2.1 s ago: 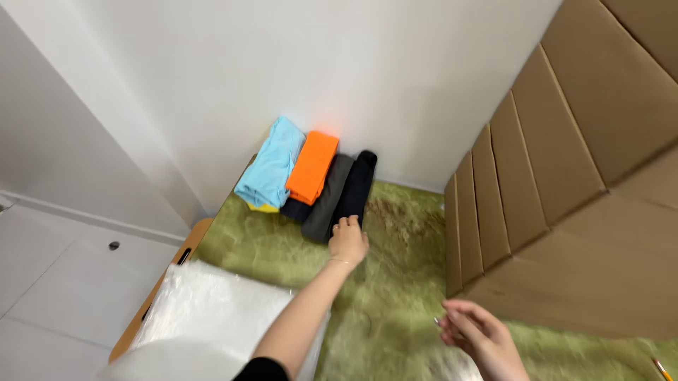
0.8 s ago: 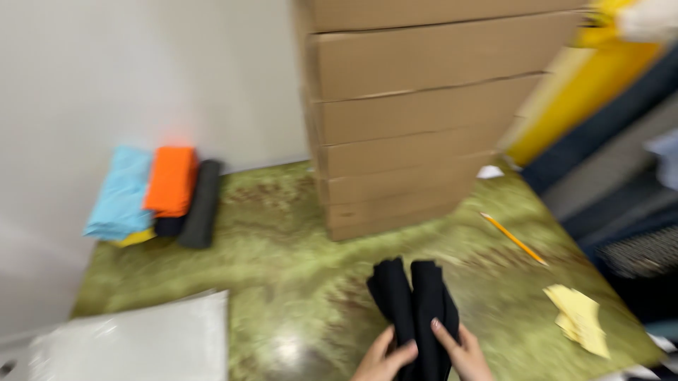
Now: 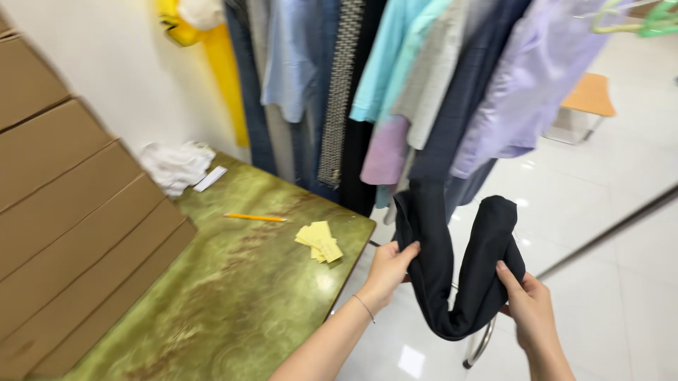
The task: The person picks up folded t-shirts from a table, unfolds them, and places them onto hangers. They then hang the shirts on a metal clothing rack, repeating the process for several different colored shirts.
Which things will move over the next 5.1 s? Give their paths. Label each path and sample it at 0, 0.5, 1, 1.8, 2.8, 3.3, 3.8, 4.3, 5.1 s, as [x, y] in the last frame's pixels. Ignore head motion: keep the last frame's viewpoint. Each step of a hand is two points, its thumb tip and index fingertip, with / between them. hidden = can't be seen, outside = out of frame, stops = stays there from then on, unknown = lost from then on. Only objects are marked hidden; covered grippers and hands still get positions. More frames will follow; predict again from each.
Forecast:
black printed t-shirt: [458, 286] [508, 299] [492, 299] [498, 275] [622, 341] [614, 326] [542, 197] [509, 123] [511, 186]
silver wire hanger: hidden hidden hidden hidden outside outside outside outside [670, 89]
left hand: [418, 243]/[418, 254] [427, 221]/[429, 242] [486, 279]/[442, 210] [511, 231]/[513, 228] [523, 324]/[551, 304] [476, 233]/[508, 233] [486, 114]/[486, 114] [518, 74]/[523, 81] [518, 128]/[536, 116]
right hand: [499, 263]/[491, 274] [625, 305]/[623, 324] [563, 252]/[559, 257] [478, 326]/[486, 310] outside outside outside/[618, 220] outside [670, 75]/outside

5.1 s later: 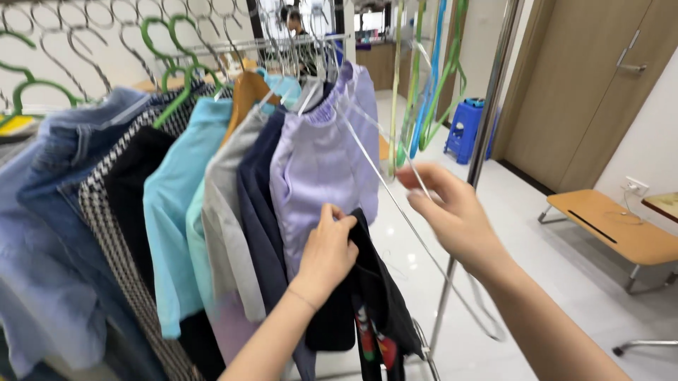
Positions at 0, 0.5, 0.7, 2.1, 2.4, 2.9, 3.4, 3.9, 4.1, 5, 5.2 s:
black printed t-shirt: [371, 302] [370, 369] [369, 357] outside outside [424, 322] [375, 178] [337, 184] [340, 203] [353, 246] [353, 246]
silver wire hanger: [418, 217] outside outside outside [578, 374] [485, 291] [364, 57] [335, 61] [347, 80] hidden hidden
left hand: [346, 246]/[352, 230] [344, 279]/[354, 273] [411, 321]/[414, 319] outside/[447, 380] [420, 349]/[400, 351] [395, 266]/[369, 239] [371, 172]/[361, 154] [346, 186]/[347, 162] [342, 186]/[348, 172] outside outside
right hand: [411, 199]/[400, 172] outside/[489, 377] outside/[460, 359] outside outside [533, 377]/[544, 370] [367, 122]/[357, 98] [333, 115]/[337, 94] [340, 124]/[344, 109] [369, 325]/[358, 293] outside/[296, 371]

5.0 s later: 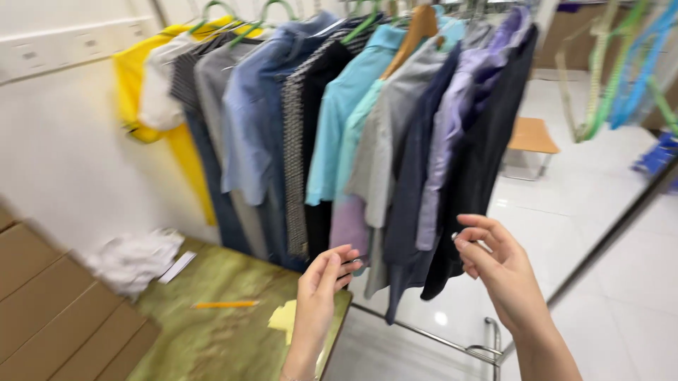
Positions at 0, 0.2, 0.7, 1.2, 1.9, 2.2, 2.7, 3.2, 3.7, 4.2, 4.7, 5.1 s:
orange shirt with white collar: hidden hidden outside outside outside outside outside outside [439, 337] outside [513, 371] [482, 311]
left hand: [336, 257]/[351, 249] [270, 309]/[284, 296] outside outside outside outside outside outside [381, 341]/[384, 352] [428, 306]/[436, 323] [517, 354]/[500, 345] [472, 260]/[474, 261]
right hand: [459, 244]/[460, 220] [396, 262]/[389, 250] [208, 356]/[199, 348] outside outside outside outside outside/[286, 361] [503, 348]/[494, 333] [626, 356]/[600, 348] [523, 354]/[512, 312] outside

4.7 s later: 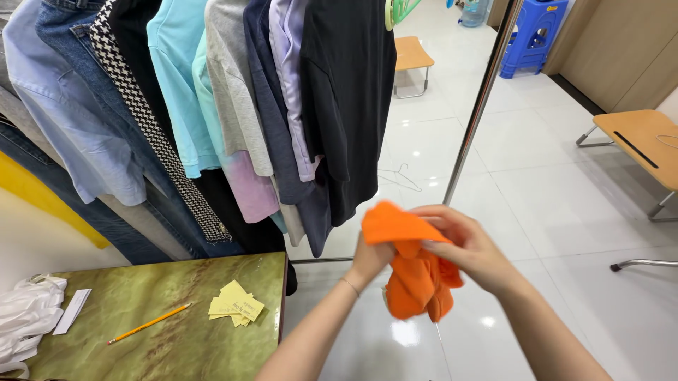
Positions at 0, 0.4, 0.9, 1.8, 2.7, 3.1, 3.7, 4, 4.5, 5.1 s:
orange shirt with white collar: [413, 259] [382, 220] [381, 240] [445, 279] [361, 152] [339, 112] [364, 150] [365, 189] [413, 166] [417, 271]
pale green plastic hanger: [389, 13] [389, 13] [389, 13] [389, 13] [389, 13] outside [419, 30] [505, 177] [501, 208] [560, 209]
left hand: [422, 243]/[410, 242] [366, 179]/[370, 180] [387, 228]/[350, 213] [395, 225]/[388, 206] [358, 139]/[373, 123] [347, 84]/[347, 92] [350, 105]/[361, 90] [354, 130]/[365, 127] [447, 196]/[458, 169] [440, 198]/[412, 210]
right hand: [423, 242]/[408, 211] [417, 321]/[424, 278] [417, 226]/[418, 236] [488, 216]/[485, 229] [404, 109]/[406, 131] outside [440, 92]/[433, 58] [551, 284]/[541, 249] [492, 280]/[481, 261] [568, 300]/[561, 294]

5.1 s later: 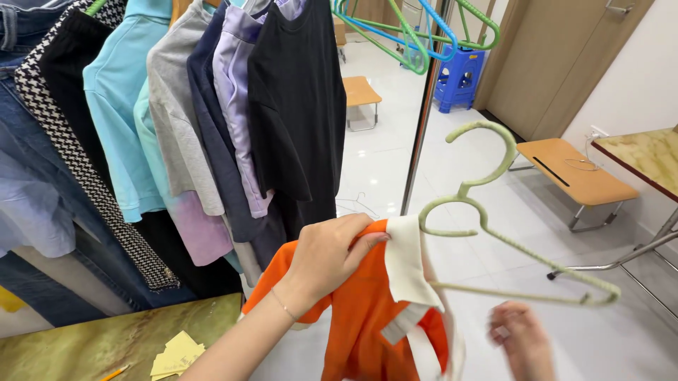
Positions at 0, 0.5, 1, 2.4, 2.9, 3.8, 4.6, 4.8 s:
orange shirt with white collar: [360, 307] [364, 307] [408, 271] [335, 80] [324, 119] stops
pale green plastic hanger: [477, 238] [407, 247] [421, 222] outside outside hidden hidden hidden
left hand: [383, 233]/[359, 245] [323, 252]/[312, 253] [346, 227]/[344, 228] [328, 91]/[336, 82] [313, 134]/[330, 130] outside unknown
right hand: [507, 315]/[501, 310] [512, 281]/[517, 266] [502, 283]/[503, 270] [316, 11]/[322, 0] [312, 62]/[322, 44] [230, 287]/[229, 286] outside outside

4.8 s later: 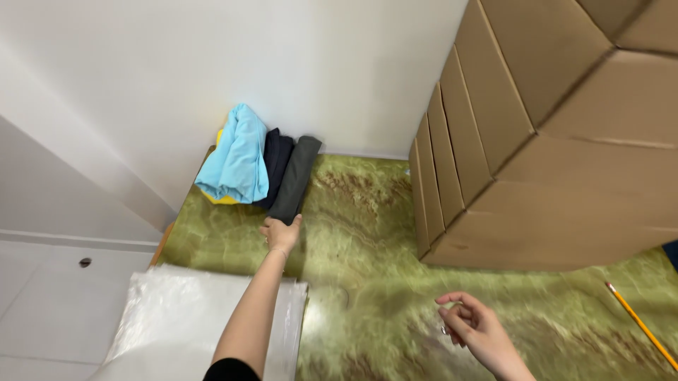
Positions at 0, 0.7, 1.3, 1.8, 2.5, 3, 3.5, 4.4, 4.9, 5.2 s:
dark gray t-shirt: [295, 180] [372, 290] outside hidden hidden hidden hidden hidden hidden hidden
left hand: [299, 214]/[266, 220] [346, 293]/[347, 280] outside outside unknown
right hand: [442, 311]/[437, 306] [432, 336]/[447, 290] outside unknown

